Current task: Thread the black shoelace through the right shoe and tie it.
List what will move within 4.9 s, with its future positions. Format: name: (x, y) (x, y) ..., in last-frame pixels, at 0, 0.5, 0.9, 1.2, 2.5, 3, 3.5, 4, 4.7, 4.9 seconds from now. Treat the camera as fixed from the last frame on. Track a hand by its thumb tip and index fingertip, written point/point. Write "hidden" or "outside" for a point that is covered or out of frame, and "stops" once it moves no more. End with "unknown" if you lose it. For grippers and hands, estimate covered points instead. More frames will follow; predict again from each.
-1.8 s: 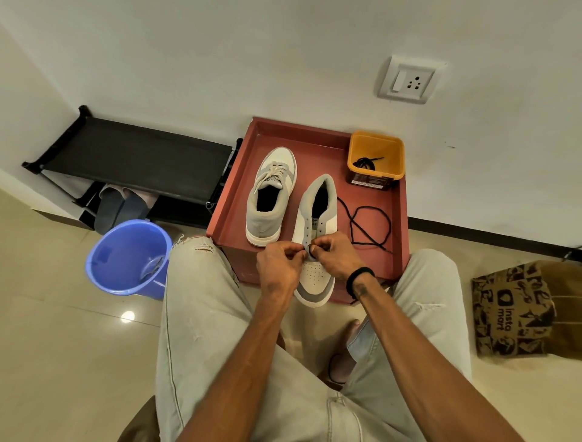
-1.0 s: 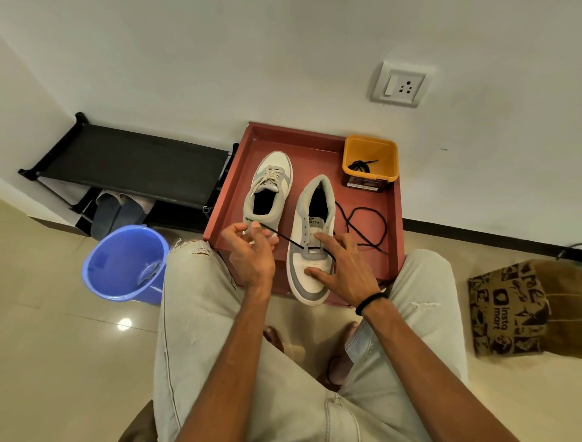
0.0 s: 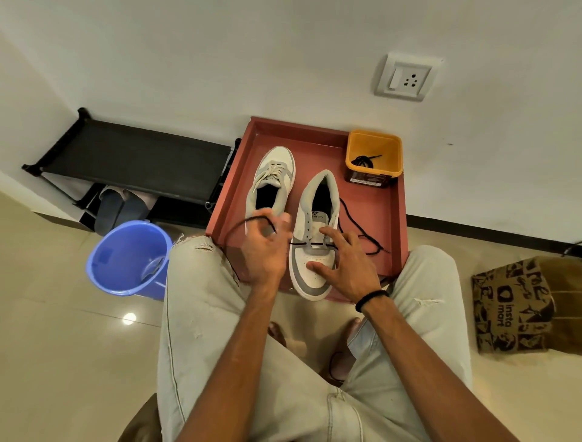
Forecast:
black shoelace: (318, 244) (319, 245) (297, 239) (285, 232) (300, 238) (303, 239) (311, 242) (314, 240) (315, 239) (310, 240)
left hand: (284, 212)/(273, 212) (302, 236)/(296, 239) (242, 212)/(243, 214) (222, 201)/(222, 202) (251, 102)/(248, 101) (306, 233)/(302, 243) (290, 213)/(294, 219) outside outside (282, 44)/(268, 49)
right hand: (308, 265)/(322, 230) (308, 263)/(320, 229) (309, 263)/(320, 230) (309, 264)/(318, 231) (340, 197)/(341, 192) (308, 248)/(334, 241) (324, 235)/(331, 237) outside outside (326, 115)/(329, 103)

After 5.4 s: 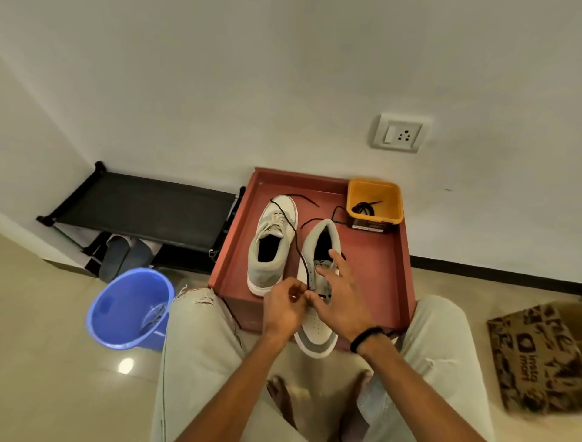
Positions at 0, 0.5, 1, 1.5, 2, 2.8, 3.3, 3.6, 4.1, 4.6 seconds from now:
black shoelace: (302, 264) (293, 284) (317, 293) (325, 285) (300, 290) (304, 292) (320, 297) (317, 296) (308, 298) (309, 296)
left hand: (306, 297)/(306, 295) (286, 274)/(284, 277) (306, 280)/(289, 289) (311, 215)/(325, 223) (352, 298)/(353, 298) (337, 292)/(339, 307) (304, 289)/(300, 288) (313, 296)/(304, 285) (310, 294)/(305, 293) (310, 294)/(306, 293)
right hand: (306, 293)/(314, 269) (308, 298)/(329, 256) (345, 247)/(348, 241) (349, 296)/(349, 300) (341, 281)/(341, 286) (333, 275)/(328, 274) (338, 274)/(334, 274) (338, 284)/(333, 280) (322, 296)/(320, 292) (320, 296)/(317, 295)

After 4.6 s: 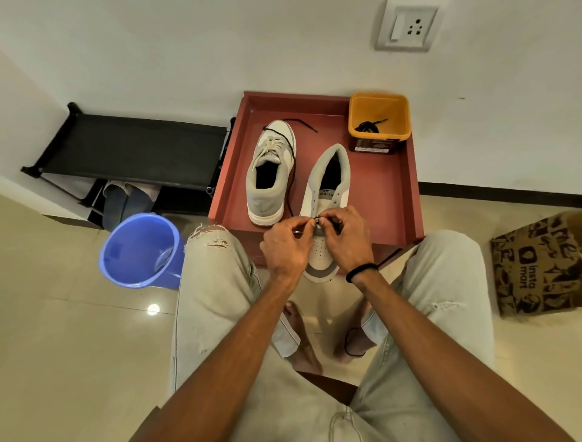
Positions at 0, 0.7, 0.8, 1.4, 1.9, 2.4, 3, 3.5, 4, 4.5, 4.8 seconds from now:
white and grey sneaker without white laces: (325, 211) (324, 211) (324, 211) (325, 215) (334, 222) stops
black shoelace: (313, 220) (314, 217) (312, 218) (307, 219) (319, 229) (315, 224) (317, 230) (318, 230) (317, 228) (324, 230) (323, 230)
left hand: (313, 217)/(310, 217) (307, 210)/(307, 212) (301, 208)/(302, 211) (274, 204)/(259, 198) (310, 225)/(304, 227) (296, 217)/(289, 199) (298, 220)/(296, 222) (301, 223)/(296, 224) (297, 220)/(295, 222) (319, 230)/(317, 224) (320, 232)/(314, 227)
right hand: (324, 219)/(320, 218) (319, 218)/(314, 220) (320, 219)/(317, 217) (318, 241)/(336, 227) (327, 255)/(339, 221) (328, 257)/(344, 210) stops

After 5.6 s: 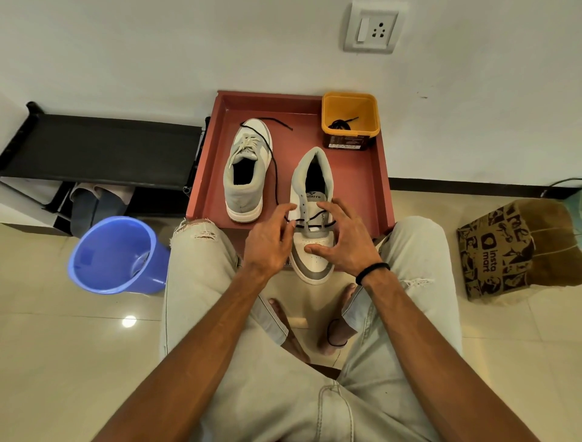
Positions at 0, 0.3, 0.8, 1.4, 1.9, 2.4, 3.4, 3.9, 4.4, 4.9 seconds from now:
black shoelace: (302, 223) (298, 224) (295, 221) (289, 218) (296, 222) (300, 223) (295, 220) (295, 197) (305, 228) (290, 248)
left hand: (294, 220)/(293, 205) (286, 219)/(285, 218) (280, 215)/(277, 216) (254, 209)/(253, 212) (296, 219)/(287, 236) (301, 223)/(300, 230) (300, 217)/(300, 219) (265, 80)/(293, 101) (322, 197)/(321, 220) (284, 190)/(302, 201)
right hand: (306, 249)/(319, 202) (306, 249)/(319, 202) (305, 249)/(318, 203) (304, 249)/(317, 206) (304, 249)/(318, 203) (304, 249)/(319, 202) (301, 245)/(321, 200) (302, 244)/(321, 199) (339, 194)/(324, 201) (295, 238)/(294, 232)

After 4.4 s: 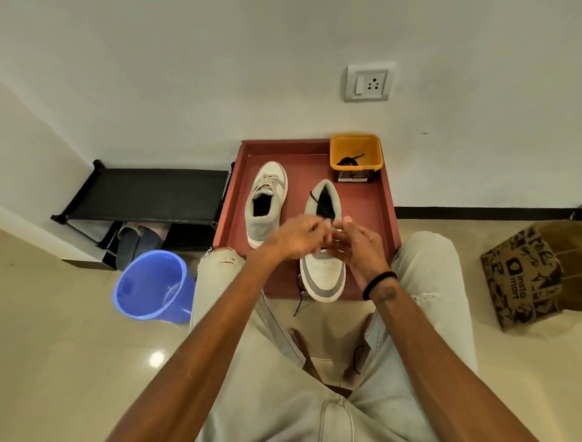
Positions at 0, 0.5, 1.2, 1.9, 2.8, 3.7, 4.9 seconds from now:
white and grey sneaker without white laces: (323, 244) (323, 244) (312, 204) (312, 233) stops
black shoelace: (314, 252) (301, 270) (296, 228) (310, 239) (319, 242) (322, 243) (323, 238)
left hand: (327, 223)/(327, 243) (295, 219)/(311, 228) (301, 182)/(301, 195) (308, 227)/(310, 222) (313, 233)/(312, 230) (316, 236)/(315, 232) (317, 238)/(316, 232)
right hand: (342, 220)/(330, 227) (304, 260)/(304, 255) (309, 235)/(324, 193) (337, 245)/(322, 223) (337, 243)/(331, 238) (330, 240)/(327, 236) (333, 236)/(329, 232)

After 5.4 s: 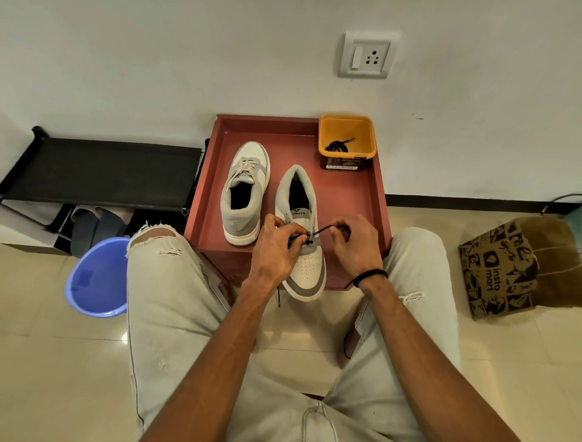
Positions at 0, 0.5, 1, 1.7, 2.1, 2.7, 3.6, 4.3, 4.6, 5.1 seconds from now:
left hand: (304, 236)/(302, 229) (304, 235)/(302, 230) (303, 236)/(302, 229) (302, 236)/(301, 230) (303, 235)/(301, 230) (303, 236)/(300, 230) (303, 237)/(301, 230) (306, 255)/(302, 231) (295, 250)/(301, 221) (278, 220)/(275, 206)
right hand: (335, 228)/(331, 227) (337, 215)/(338, 214) (324, 235)/(321, 236) (316, 235)/(312, 234) (338, 219)/(335, 219) (318, 238)/(316, 241) (323, 233)/(320, 233) (332, 222)/(333, 225) (353, 215)/(348, 210) (368, 220)/(361, 205)

